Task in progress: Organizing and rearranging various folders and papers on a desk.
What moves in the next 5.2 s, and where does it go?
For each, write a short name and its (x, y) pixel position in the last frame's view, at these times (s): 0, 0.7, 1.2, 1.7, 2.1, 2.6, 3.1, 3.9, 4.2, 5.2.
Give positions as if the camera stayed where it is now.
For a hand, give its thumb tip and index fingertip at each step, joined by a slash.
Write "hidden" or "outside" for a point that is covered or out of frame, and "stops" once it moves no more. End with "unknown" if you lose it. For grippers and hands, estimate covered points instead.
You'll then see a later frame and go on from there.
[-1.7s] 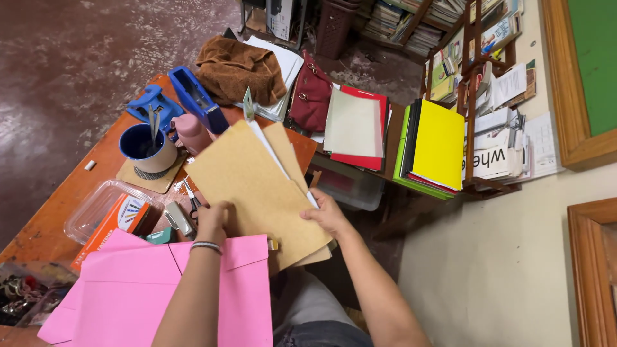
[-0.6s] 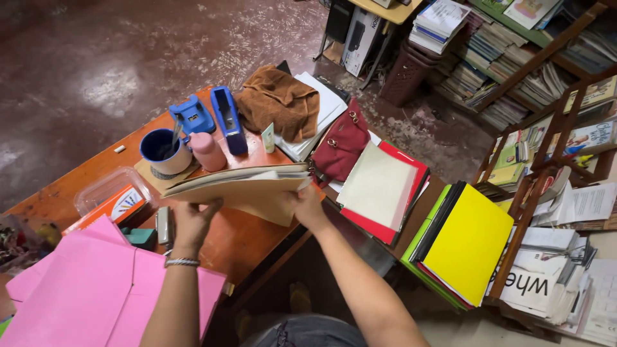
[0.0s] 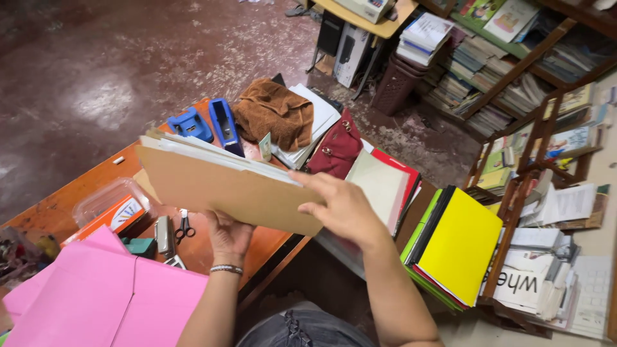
manila folders with papers: (229, 185) (277, 185) (296, 205) (282, 207) (281, 210) (289, 211) (287, 211) (274, 207) (278, 207) (266, 220)
translucent plastic sheet cover: hidden hidden hidden hidden hidden hidden hidden (289, 213) (288, 212) (283, 240)
left hand: (205, 210)/(226, 191) (242, 192)/(269, 180) (276, 186)/(276, 185) (291, 210)/(280, 181) (258, 209)/(266, 198) (261, 197)/(271, 198) (256, 192)/(271, 202) (250, 189)/(261, 189) (251, 210)/(253, 187) (239, 220)/(243, 199)
right hand: (297, 211)/(290, 171) (364, 212)/(354, 206) (303, 226)/(299, 202) (281, 224)/(275, 212) (305, 227)/(296, 214) (314, 224)/(305, 219) (310, 216)/(301, 215) (297, 211)/(286, 213) (298, 211)/(296, 205) (295, 226)/(313, 195)

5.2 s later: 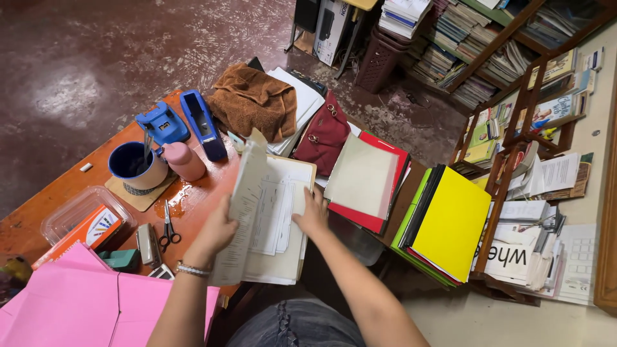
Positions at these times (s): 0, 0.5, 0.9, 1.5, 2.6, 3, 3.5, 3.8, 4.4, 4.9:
translucent plastic sheet cover: (282, 236) (287, 229) (285, 214) (326, 193) (367, 176) stops
left hand: (235, 221)/(236, 198) (246, 223)/(241, 181) (275, 226)/(265, 197) (254, 219)/(257, 192) (278, 226)/(286, 210) (277, 229)/(283, 208) (308, 239)/(293, 208) (301, 237)/(289, 203) (258, 228)/(256, 200) (259, 226)/(257, 199)
right hand: (293, 219)/(309, 186) (295, 195)/(303, 187) (279, 228)/(273, 228) (349, 196)/(359, 180) (383, 207)/(384, 194) (354, 197)/(352, 190) (303, 213)/(299, 213) (298, 217)/(291, 213) (302, 212)/(302, 203) (292, 213)/(286, 210)

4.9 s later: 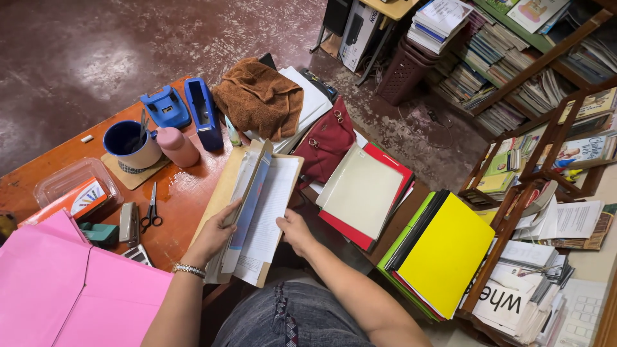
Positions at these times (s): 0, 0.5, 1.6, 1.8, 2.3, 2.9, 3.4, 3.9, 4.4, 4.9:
manila folders with papers: (246, 214) (236, 214) (234, 213) (233, 213) (239, 211) (220, 221) (214, 229) (228, 229) (214, 229) (208, 230)
left hand: (237, 227)/(241, 199) (245, 232)/(250, 203) (239, 232)/(250, 203) (238, 234)/(250, 205) (222, 221)/(224, 200) (155, 245)/(160, 231) (134, 267)/(135, 256) (254, 243)/(231, 231) (220, 242)/(216, 246) (196, 241)/(180, 235)
right hand: (276, 219)/(271, 215) (256, 224)/(264, 212) (268, 214)/(262, 214) (273, 218)/(266, 214) (277, 212)/(278, 202) (276, 223)/(289, 203) (271, 218)/(277, 207) (253, 220)/(244, 212) (266, 214)/(260, 211) (271, 214)/(261, 216)

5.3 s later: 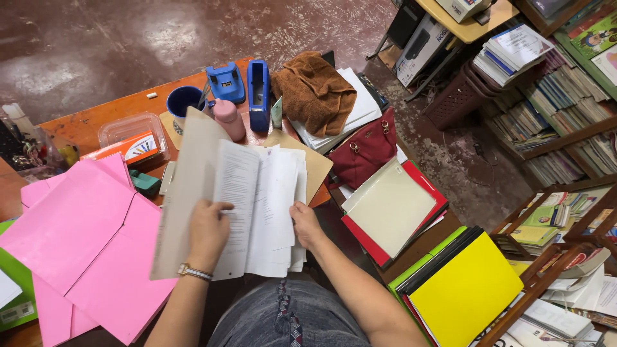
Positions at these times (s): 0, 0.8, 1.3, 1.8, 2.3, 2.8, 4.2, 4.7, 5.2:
left hand: (221, 214)/(228, 207) (214, 214)/(210, 188) (255, 217)/(240, 212) (208, 209)/(199, 197) (220, 211)/(226, 205) (226, 207)/(222, 207) (222, 215)/(208, 187) (252, 211)/(245, 211) (239, 213)/(236, 215)
right hand: (290, 207)/(283, 209) (294, 206)/(285, 205) (271, 209)/(266, 211) (298, 209)/(292, 207) (279, 205)/(270, 204) (274, 206)/(268, 206) (291, 214)/(297, 202) (264, 214)/(258, 207) (280, 201)/(273, 201)

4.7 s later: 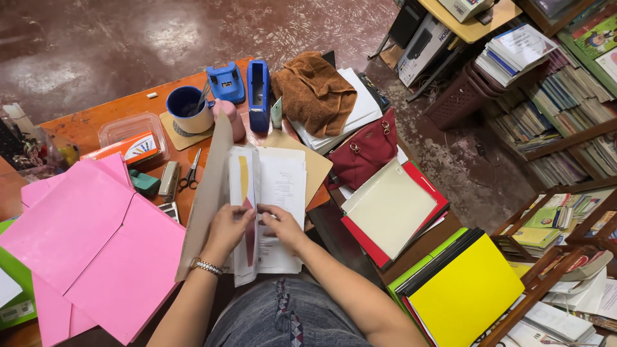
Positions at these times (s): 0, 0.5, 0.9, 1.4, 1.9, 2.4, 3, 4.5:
manila folders with papers: (249, 207) (245, 205) (241, 205) (246, 206) (246, 207) (239, 205) (227, 204) (229, 202)
left hand: (253, 211)/(246, 212) (240, 214)/(236, 215) (239, 212)/(234, 213) (253, 217)/(244, 213) (255, 218)/(243, 212) (231, 209)/(227, 209) (190, 199)/(187, 200) (221, 207)/(220, 206)
right hand: (265, 215)/(258, 207) (281, 202)/(274, 201) (275, 212)/(284, 194) (254, 225)/(260, 204) (270, 221)/(260, 208) (284, 208)/(269, 209) (288, 205)/(274, 207) (265, 207)/(264, 212)

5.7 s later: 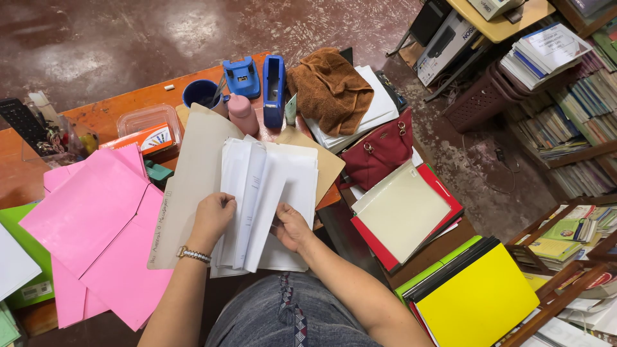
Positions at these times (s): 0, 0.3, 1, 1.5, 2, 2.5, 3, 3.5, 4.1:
manila folders with papers: (236, 196) (247, 197) (242, 195) (246, 191) (253, 201) (272, 197) (254, 200) (271, 184) (263, 182)
blank white paper sheet: (267, 214) (274, 206) (281, 207) (278, 204) (311, 180) (449, 239) (407, 206) (176, 180) (104, 216)
left hand: (233, 200)/(231, 199) (238, 221)/(251, 195) (243, 211)/(247, 201) (231, 202)/(241, 198) (242, 206)/(244, 206) (287, 217)/(288, 218) (281, 220)/(281, 222) (276, 205)/(265, 187) (290, 208)/(273, 190)
right hand: (276, 206)/(273, 208) (292, 192)/(274, 191) (286, 203)/(274, 205) (288, 217)/(286, 203) (333, 195)/(332, 184) (449, 261)/(457, 257) (417, 230)/(419, 220) (222, 179)/(218, 165) (208, 176)/(203, 165)

